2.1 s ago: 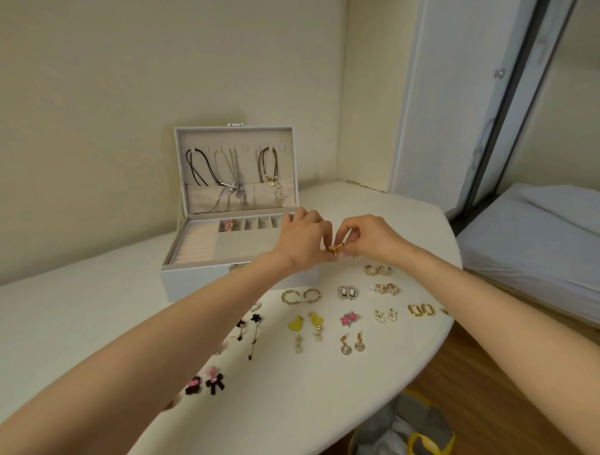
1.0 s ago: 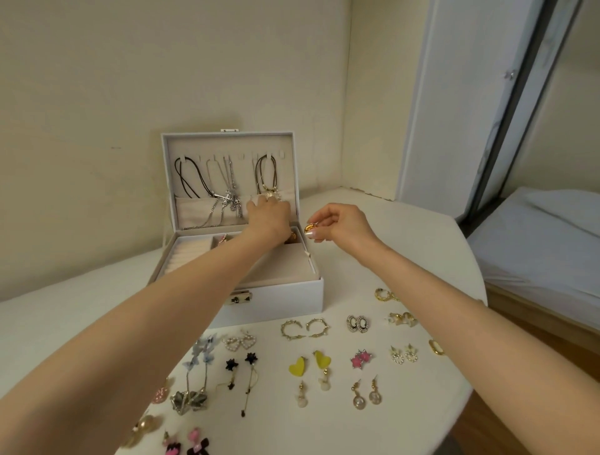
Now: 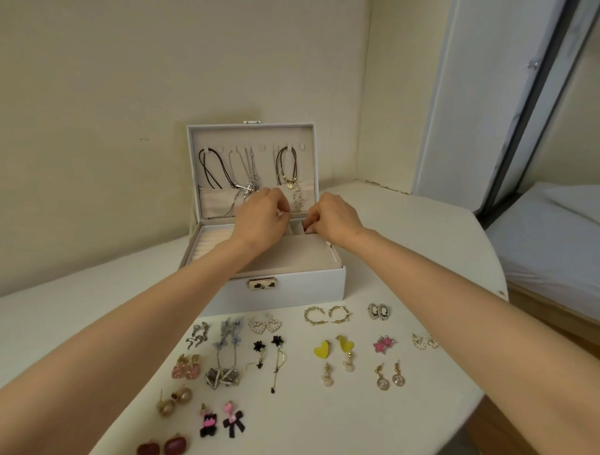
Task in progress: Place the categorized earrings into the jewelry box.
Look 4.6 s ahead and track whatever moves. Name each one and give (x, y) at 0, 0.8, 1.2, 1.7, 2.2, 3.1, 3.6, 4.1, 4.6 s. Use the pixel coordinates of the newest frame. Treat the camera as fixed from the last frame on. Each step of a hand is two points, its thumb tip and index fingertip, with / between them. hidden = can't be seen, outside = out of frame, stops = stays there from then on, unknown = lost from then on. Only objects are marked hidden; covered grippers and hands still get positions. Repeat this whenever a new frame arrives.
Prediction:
large twisted gold hoop earring: (315, 315) (316, 315) (317, 314) (296, 237) (291, 211) (282, 216) (283, 216) (297, 227) (296, 229)
large twisted gold hoop earring: (338, 314) (339, 313) (333, 311) (332, 261) (319, 218) (300, 221) (298, 224) (302, 227) (302, 227)
left hand: (285, 211)/(285, 208) (317, 314)/(316, 302) (317, 306)/(317, 303) (304, 249)/(308, 244) (283, 212)/(284, 211) (278, 207)/(278, 207) (277, 209)/(281, 207) (297, 218)/(300, 215) (297, 222)/(301, 222)
right hand: (307, 229)/(303, 223) (334, 326)/(326, 303) (337, 312)/(331, 315) (336, 254)/(332, 261) (319, 210)/(310, 206) (304, 220)/(295, 216) (311, 220)/(298, 211) (314, 222)/(310, 219) (315, 221)/(311, 220)

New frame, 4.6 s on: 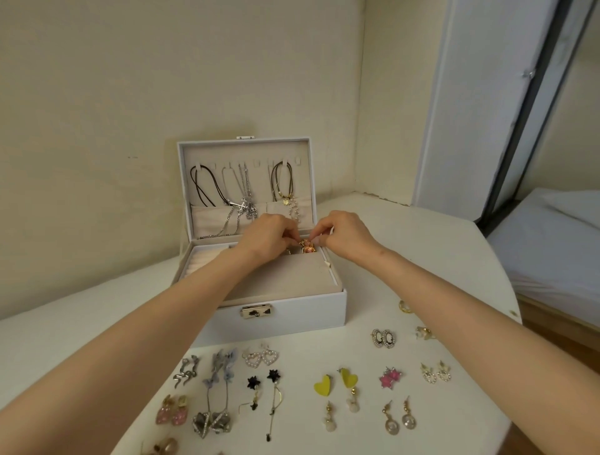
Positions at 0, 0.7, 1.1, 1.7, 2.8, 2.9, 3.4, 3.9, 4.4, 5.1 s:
silver oval earring: (378, 337) (378, 337) (378, 337) (378, 337) (340, 282) (315, 263) (274, 241) (284, 243) (281, 250) (283, 248)
silver oval earring: (389, 339) (389, 339) (389, 339) (389, 339) (361, 279) (350, 266) (307, 246) (307, 247) (302, 247) (287, 246)
left hand: (294, 241)/(298, 241) (295, 244)/(299, 241) (290, 243)/(296, 241) (326, 253)/(321, 247) (341, 280)/(338, 275) (315, 262)/(315, 257) (266, 237)/(275, 235) (271, 234)/(286, 237) (286, 239)/(288, 237) (252, 225)/(263, 222)
right hand: (313, 240)/(309, 238) (307, 247)/(304, 242) (310, 246)/(305, 243) (341, 270)/(339, 265) (359, 283)/(368, 270) (351, 268)/(349, 256) (312, 248)/(310, 243) (312, 253)/(311, 246) (305, 252)/(304, 246) (286, 247)/(287, 239)

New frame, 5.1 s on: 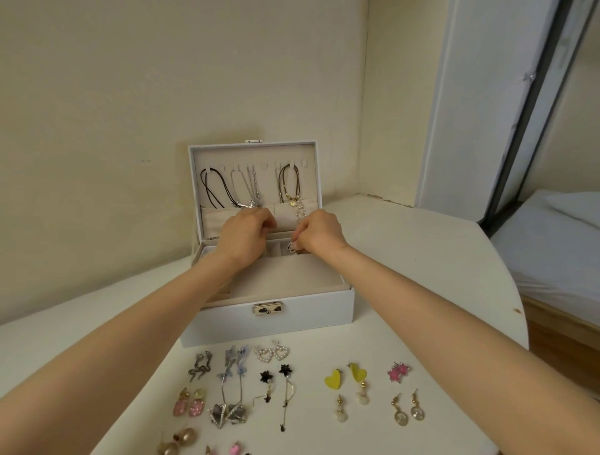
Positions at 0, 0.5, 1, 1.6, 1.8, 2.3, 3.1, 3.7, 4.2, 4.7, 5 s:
small gold hoop earring: (417, 307) (417, 307) (417, 307) (416, 302) (414, 296) (322, 252) (283, 240) (279, 245) hidden hidden hidden
small gold hoop earring: (434, 307) (434, 307) (434, 307) (429, 303) (423, 295) (361, 255) (309, 241) (309, 242) (289, 235) (274, 247) (274, 250)
left hand: (261, 226)/(271, 223) (264, 232)/(272, 227) (362, 274)/(352, 268) (414, 304)/(410, 292) (412, 295)/(405, 287) (320, 239)/(317, 239) (278, 234)/(281, 233) (278, 236)/(281, 234) (277, 239)/(277, 234) (260, 217)/(260, 217) (262, 218)/(262, 218)
right hand: (294, 247)/(294, 239) (296, 240)/(298, 233) (376, 275)/(372, 268) (423, 315)/(419, 299) (422, 301)/(416, 291) (366, 255)/(359, 250) (312, 241)/(310, 236) (311, 243)/(309, 237) (293, 238)/(291, 230) (278, 250)/(275, 243) (280, 249)/(274, 243)

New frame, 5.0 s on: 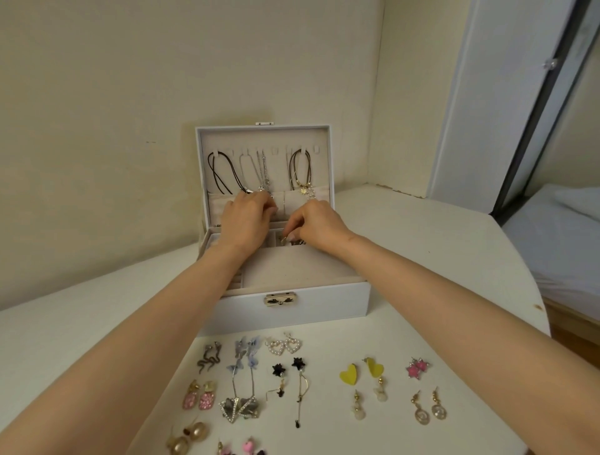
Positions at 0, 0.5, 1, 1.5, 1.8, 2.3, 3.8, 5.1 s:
gold pearl cluster earring: (450, 325) (450, 325) (450, 325) (443, 321) (446, 320) (414, 286) (270, 234) (265, 240)
gold pearl cluster earring: (465, 326) (465, 326) (465, 326) (457, 323) (460, 324) (426, 287) (298, 228) (268, 237)
left hand: (271, 205)/(271, 205) (276, 210)/(278, 210) (358, 270)/(351, 260) (464, 325)/(443, 301) (454, 320)/(441, 306) (415, 293)/(409, 276) (276, 226)/(272, 224) (253, 198)/(253, 196)
right hand: (290, 238)/(283, 232) (301, 229)/(297, 225) (383, 270)/(376, 265) (449, 332)/(445, 313) (456, 337)/(460, 319) (426, 290)/(418, 283) (304, 234)/(296, 225) (279, 235)/(266, 234)

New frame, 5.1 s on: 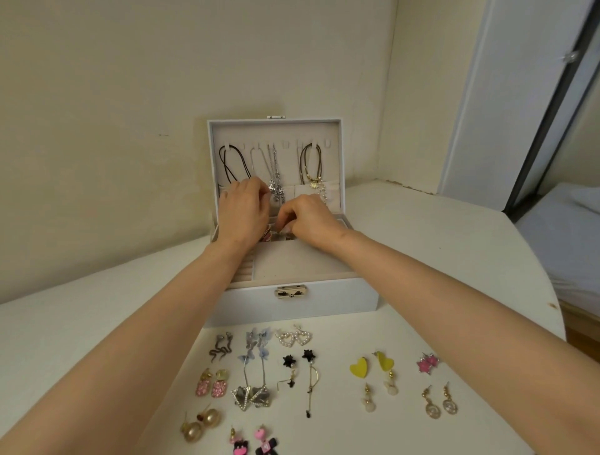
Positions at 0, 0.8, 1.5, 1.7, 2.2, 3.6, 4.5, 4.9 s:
gold pearl cluster earring: (278, 231) (280, 229) (278, 229) (285, 217) (287, 219) (276, 219) (282, 233) (275, 231)
left hand: (264, 192)/(263, 190) (258, 201)/(268, 193) (259, 201)/(268, 193) (265, 206)/(273, 199) (289, 225)/(285, 212) (260, 215)/(271, 208) stops
right hand: (289, 229)/(276, 228) (292, 227)/(277, 225) (284, 230)/(277, 225) (289, 221)/(282, 214) (287, 217)/(288, 207) (284, 220)/(279, 215) (295, 235)/(282, 230) (294, 230)/(274, 228)

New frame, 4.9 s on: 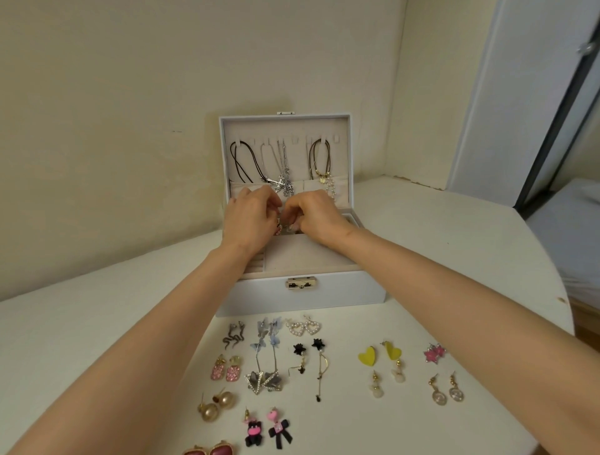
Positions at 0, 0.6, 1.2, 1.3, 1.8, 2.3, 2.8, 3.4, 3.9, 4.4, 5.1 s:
left hand: (266, 209)/(277, 203) (267, 213)/(278, 200) (273, 215)/(289, 217) (271, 215)/(289, 215) (272, 213)/(287, 211) (268, 214)/(284, 207) (268, 214)/(283, 206) (269, 214)/(285, 207) (263, 207)/(278, 196) (295, 252)/(290, 242) (300, 287)/(295, 260)
right hand: (303, 225)/(284, 222) (306, 224)/(287, 214) (322, 217)/(311, 215) (322, 221)/(309, 218) (311, 229)/(299, 223) (308, 231)/(301, 225) (313, 228)/(300, 219) (314, 210)/(304, 210) (316, 220)/(309, 217) (367, 250)/(360, 243) (361, 276)/(372, 257)

